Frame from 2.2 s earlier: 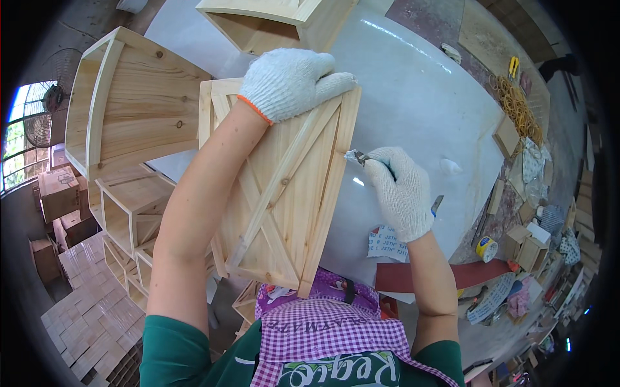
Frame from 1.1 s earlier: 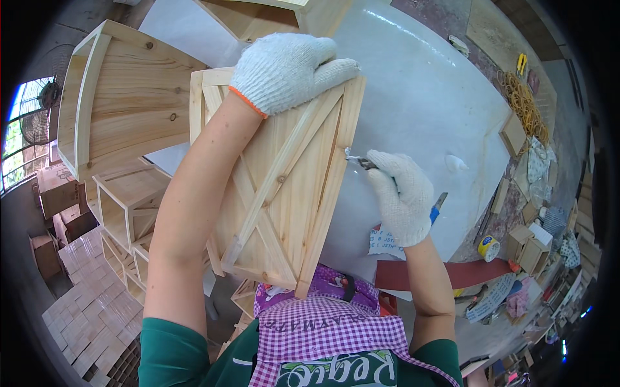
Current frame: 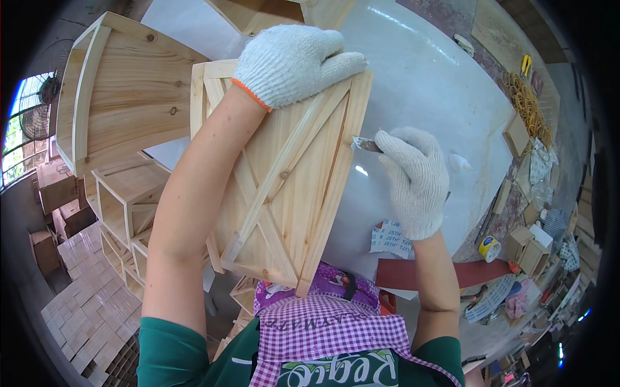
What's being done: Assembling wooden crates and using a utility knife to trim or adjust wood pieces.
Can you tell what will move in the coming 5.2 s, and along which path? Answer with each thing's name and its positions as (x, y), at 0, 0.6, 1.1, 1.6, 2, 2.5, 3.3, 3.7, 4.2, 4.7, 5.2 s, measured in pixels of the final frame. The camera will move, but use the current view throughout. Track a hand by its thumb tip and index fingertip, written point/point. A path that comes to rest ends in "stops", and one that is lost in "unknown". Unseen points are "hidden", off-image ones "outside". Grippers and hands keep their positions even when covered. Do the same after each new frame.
pine crate with X-braced side: (279, 174) (281, 174) (280, 174) (281, 174) (283, 173) (286, 171) (293, 164) (276, 171) (276, 171) (286, 172) (289, 182)
small metal scraper blade: (366, 144) (372, 159) (366, 166) (367, 147) (379, 148) (360, 199) (357, 241) (355, 257) (338, 267) (333, 290) (326, 292)
left hand: (357, 60)/(325, 59) (357, 60)/(325, 57) (357, 60)/(327, 56) (358, 61)/(327, 56) (357, 58)/(324, 56) (360, 59)/(322, 55) (359, 46)/(336, 43) (182, 109)/(189, 94) (208, 132)/(219, 123) (235, 48)/(261, 40) (234, 39)/(255, 32)
right hand: (388, 158)/(384, 137) (392, 166)/(383, 149) (396, 168)/(380, 153) (378, 159)/(381, 142) (392, 150)/(394, 134) (373, 193)/(369, 185) (354, 238)/(345, 233) (366, 256)/(357, 252) (346, 264)/(336, 262) (338, 290)/(330, 287) (332, 290)/(325, 285)

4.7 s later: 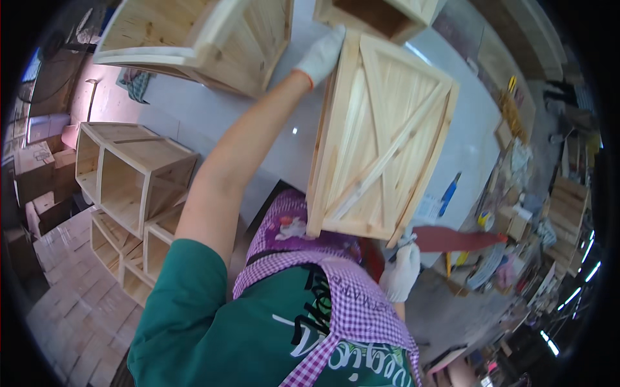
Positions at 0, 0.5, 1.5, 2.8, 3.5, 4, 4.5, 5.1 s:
pine crate with X-braced side: (381, 138) (376, 148) (392, 151) (392, 130) (410, 124) stops
small metal scraper blade: (401, 245) (397, 247) (465, 216) hidden (494, 167) (420, 162) (411, 159) (419, 159)
left hand: (338, 30)/(343, 31) (322, 22)/(327, 22) (302, 30)/(309, 46) (392, 25)/(366, 46) (405, 25)/(376, 34) (412, 26)/(381, 39) (415, 28)/(382, 42) (414, 27)/(378, 38)
right hand: (406, 244)/(398, 243) (403, 243)/(395, 242) (471, 216)/(461, 215) (461, 150)/(448, 143) (500, 167)/(497, 161) (430, 170)/(431, 161) (420, 166)/(423, 161) (428, 169)/(429, 160)

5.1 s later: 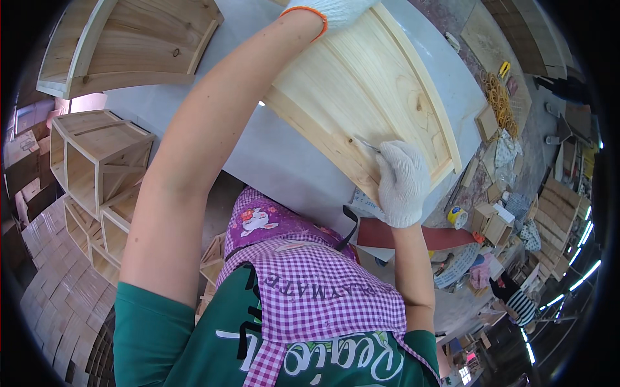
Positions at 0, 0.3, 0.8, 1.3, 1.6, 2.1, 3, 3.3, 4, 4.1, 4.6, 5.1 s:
pine crate with X-braced side: (364, 100) (362, 101) (365, 101) (362, 101) (365, 97) (371, 104) (371, 106) (372, 107) (365, 112) stops
small metal scraper blade: (369, 146) (355, 145) (358, 152) (352, 152) (355, 140) (346, 140) (431, 207) (434, 150) (416, 117) stops
left hand: outside/(339, 9) outside/(338, 9) outside/(339, 11) outside/(332, 11) outside/(340, 11) outside/(331, 8) (222, 56)/(233, 54) (261, 51)/(263, 37) (268, 70)/(271, 60) stops
right hand: (381, 159)/(381, 149) (373, 162)/(367, 147) (378, 169)/(373, 156) (374, 165)/(366, 150) (370, 156)/(365, 142) (367, 155)/(362, 142) (426, 215)/(432, 206) (437, 164)/(448, 157) (419, 138)/(427, 124) (416, 143)/(422, 125) (417, 147)/(423, 128) (414, 141)/(419, 123)

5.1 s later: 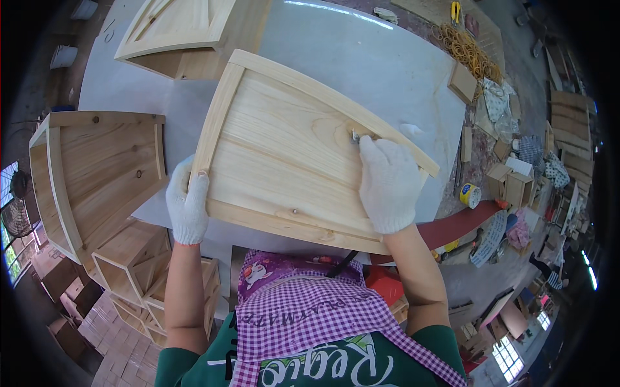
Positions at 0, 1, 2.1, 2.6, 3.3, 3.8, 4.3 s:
pine crate with X-braced side: (305, 158) (311, 150) (315, 153) stops
small metal scraper blade: (356, 137) (326, 178) (422, 162) (415, 161) (415, 160) (416, 162) (416, 170)
left hand: (200, 174)/(201, 157) (184, 157)/(197, 140) (198, 140)/(182, 127) (200, 143)/(188, 135) stops
right hand: (365, 166)/(361, 146) (349, 192)/(343, 180) (425, 173)/(428, 163) (421, 171)/(425, 167) (422, 174)/(423, 163) (423, 176)/(427, 166) (428, 181)/(426, 175)

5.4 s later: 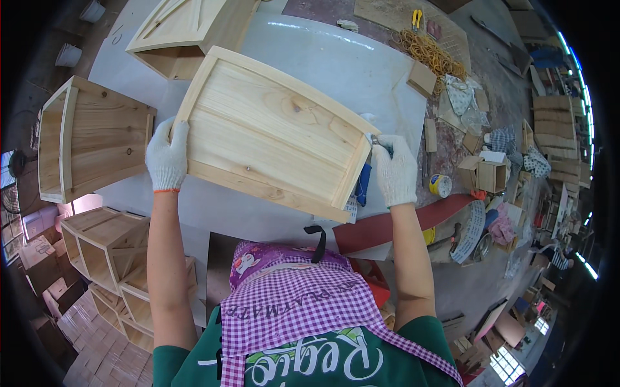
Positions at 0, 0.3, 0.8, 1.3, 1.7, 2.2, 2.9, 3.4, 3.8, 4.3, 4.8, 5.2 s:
small metal scraper blade: (374, 140) (383, 143) (366, 143) (368, 162) (368, 207) (343, 199) (341, 201) (340, 199) (349, 200) (347, 206) (340, 210) (353, 207)
left hand: (183, 122)/(178, 119) (183, 120)/(177, 117) (182, 122)/(177, 119) (185, 115)/(179, 113) (189, 114)/(184, 109) stops
right hand: (379, 147)/(382, 138) (386, 151)/(389, 141) (374, 152)/(375, 141) (367, 173)/(369, 160) (366, 217)/(366, 208) (345, 207)/(350, 200) (351, 212)/(353, 201) (348, 209)/(348, 197) (357, 212)/(358, 201) (353, 212)/(353, 202) (349, 216)/(348, 208) (356, 211)/(353, 201)

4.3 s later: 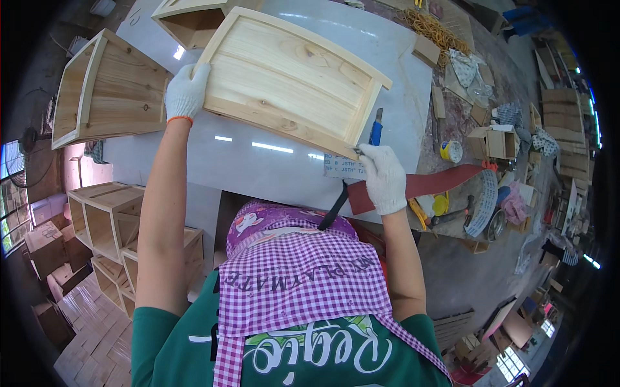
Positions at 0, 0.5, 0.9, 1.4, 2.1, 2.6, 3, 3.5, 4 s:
pine crate with X-braced side: (290, 82) (289, 81) (287, 79) (288, 81) (296, 99) (283, 110) (278, 112) stops
small metal scraper blade: (357, 151) (351, 154) (364, 156) (372, 152) (412, 112) (405, 109) (260, 187) (255, 186) (248, 186)
left hand: (206, 64)/(198, 68) (209, 63)/(201, 65) (188, 92)/(203, 90) (200, 94)/(211, 88) (229, 173)/(241, 165) (242, 174)/(255, 169) (243, 172)/(258, 169) stops
right hand: (364, 158)/(364, 146) (360, 161)/(359, 151) (367, 159)/(363, 150) (371, 153)/(367, 147) (411, 114)/(405, 108) (401, 114)/(405, 109) (274, 202)/(269, 184) (266, 205)/(263, 191) (265, 198)/(258, 183)

